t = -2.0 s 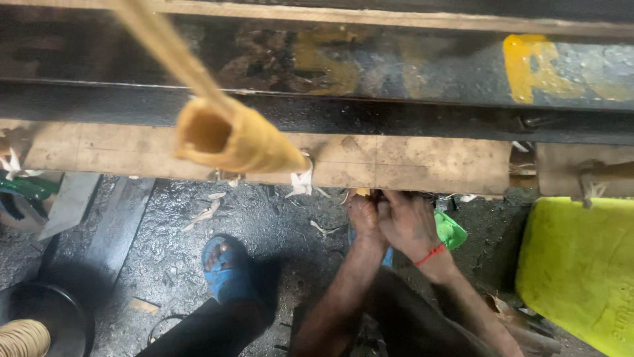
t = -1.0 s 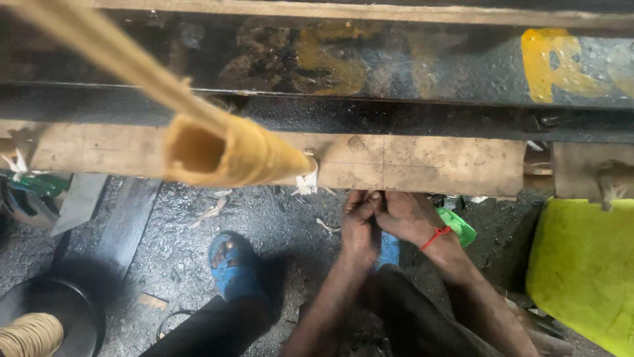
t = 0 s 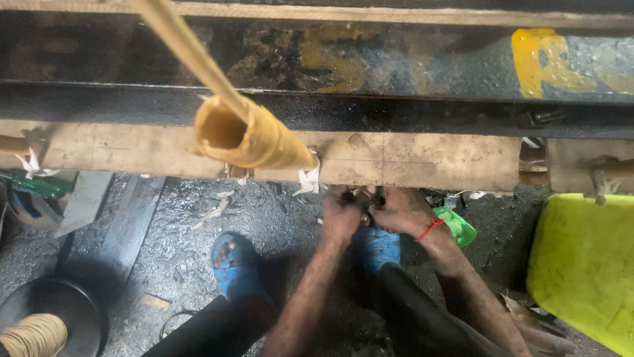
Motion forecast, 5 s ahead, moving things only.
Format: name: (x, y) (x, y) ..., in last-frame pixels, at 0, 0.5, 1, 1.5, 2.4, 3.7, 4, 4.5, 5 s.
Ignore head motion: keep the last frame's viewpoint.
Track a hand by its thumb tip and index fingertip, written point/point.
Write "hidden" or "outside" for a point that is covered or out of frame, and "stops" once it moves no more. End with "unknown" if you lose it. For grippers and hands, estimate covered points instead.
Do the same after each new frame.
left hand: (370, 188)/(370, 187) (373, 192)/(376, 199) (368, 193)/(368, 189) (373, 178)/(374, 175) (375, 187)/(369, 177) (376, 191)/(377, 188) (378, 195)/(379, 189) (371, 197)/(367, 190) (350, 182)/(370, 183)
right hand: (375, 207)/(380, 201) (383, 208)/(385, 193) (382, 189)/(378, 179) (398, 192)/(394, 187) (397, 207)/(399, 195) (438, 263)/(447, 244) (438, 259)/(443, 244) (436, 247)/(448, 229) (399, 219)/(398, 203)

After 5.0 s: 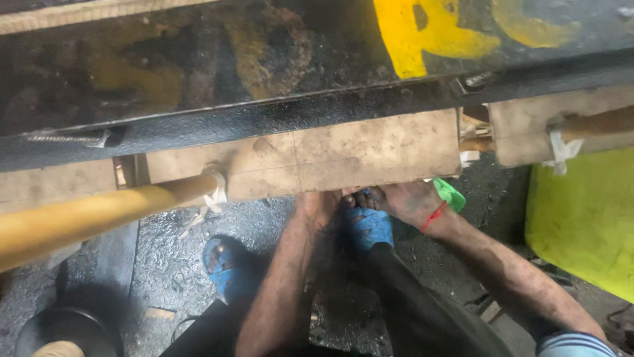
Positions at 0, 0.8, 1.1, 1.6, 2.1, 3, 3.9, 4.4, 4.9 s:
left hand: (319, 163)/(343, 160) (313, 159)/(339, 153) (319, 151)/(341, 153) (318, 155)/(334, 154) (317, 156)/(336, 154) (322, 165)/(335, 165) (326, 157)/(345, 160) (334, 168)/(340, 168) (356, 164)/(359, 156)
right hand: (377, 194)/(372, 178) (375, 207)/(372, 180) (371, 219)/(381, 183) (398, 221)/(396, 197) (433, 219)/(439, 207) (375, 212)/(377, 192) (382, 215)/(380, 199) (373, 192)/(372, 180) (383, 186)/(381, 176)

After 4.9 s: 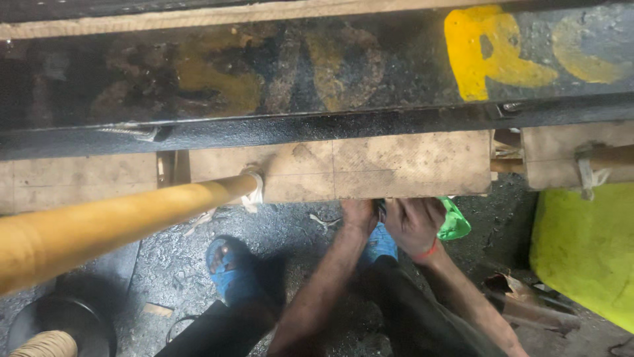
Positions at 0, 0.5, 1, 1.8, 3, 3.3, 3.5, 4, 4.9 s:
left hand: (363, 174)/(365, 166) (372, 161)/(362, 155) (366, 158)/(369, 158) (376, 168)/(377, 173) (362, 200)/(364, 191) (357, 202)/(361, 194) (354, 202)/(358, 193) (349, 203)/(350, 195) (376, 167)/(377, 190)
right hand: (389, 196)/(388, 186) (386, 233)/(391, 219) (390, 225)/(399, 216) (395, 242)/(409, 235) (380, 218)/(387, 192) (378, 224)/(382, 199) (387, 231)/(397, 207) (420, 244)/(442, 219) (479, 256)/(523, 238)

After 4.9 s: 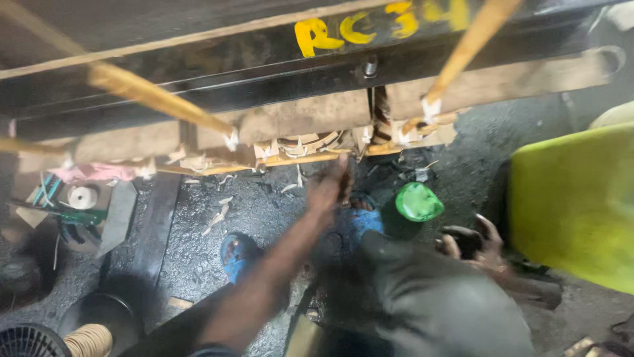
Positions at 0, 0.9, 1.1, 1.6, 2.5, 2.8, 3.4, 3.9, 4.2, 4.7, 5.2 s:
long tan paper strip: (302, 337) outside outside outside hidden hidden hidden hidden hidden hidden hidden
short tan paper piece: hidden hidden hidden hidden (451, 356) outside outside outside outside outside outside
left hand: (345, 158)/(350, 178) outside/(290, 343) outside/(312, 351) outside outside unknown
right hand: (450, 236)/(485, 217) outside outside outside/(431, 344) outside/(623, 337) outside/(625, 350) outside outside outside outside outside

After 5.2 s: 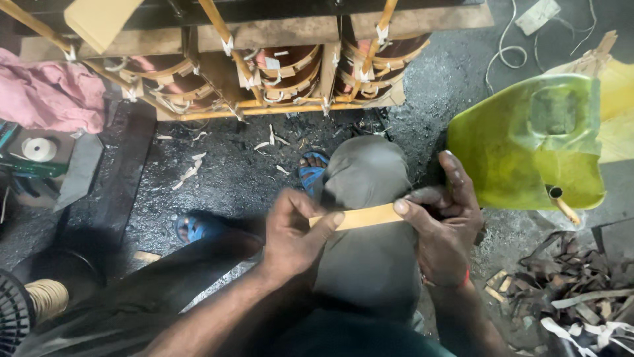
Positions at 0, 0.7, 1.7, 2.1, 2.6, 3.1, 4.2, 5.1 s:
short tan paper piece: (365, 216) (409, 119) (280, 168) (271, 163) (266, 163) (264, 173) (258, 173) (257, 162)
left hand: (339, 215)/(314, 212) (298, 171)/(289, 157) (252, 178)/(254, 175) (268, 167)/(274, 162) (265, 169)/(270, 159) (265, 168)/(272, 165) (259, 165)/(267, 165) (255, 157)/(259, 151)
right hand: (403, 205)/(444, 157) (425, 118)/(456, 83) (290, 154)/(303, 122) (282, 148)/(287, 125) (278, 171)/(270, 154) (281, 165)/(266, 145) (266, 167)/(252, 153) (277, 127)/(277, 130)

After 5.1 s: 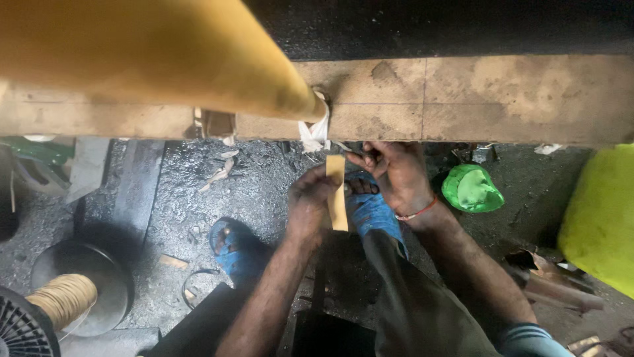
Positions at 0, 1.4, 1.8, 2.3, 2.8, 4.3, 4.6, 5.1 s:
short tan paper piece: (337, 191) (359, 173) (356, 178) (336, 169) (344, 161) (358, 178) (349, 169) hidden
left hand: (334, 183)/(339, 170) (356, 147)/(354, 133) (354, 155)/(352, 143) (341, 154)/(330, 135) (342, 156)/(336, 139) (354, 158)/(357, 156) (341, 156)/(344, 149) (339, 140)/(335, 132)
right hand: (378, 143)/(375, 145) (380, 145)/(377, 142) (376, 146)/(379, 139) (368, 151)/(372, 145) (372, 168)/(370, 152) (353, 158)/(361, 142) (363, 155)/(361, 145) (377, 171)/(370, 151)

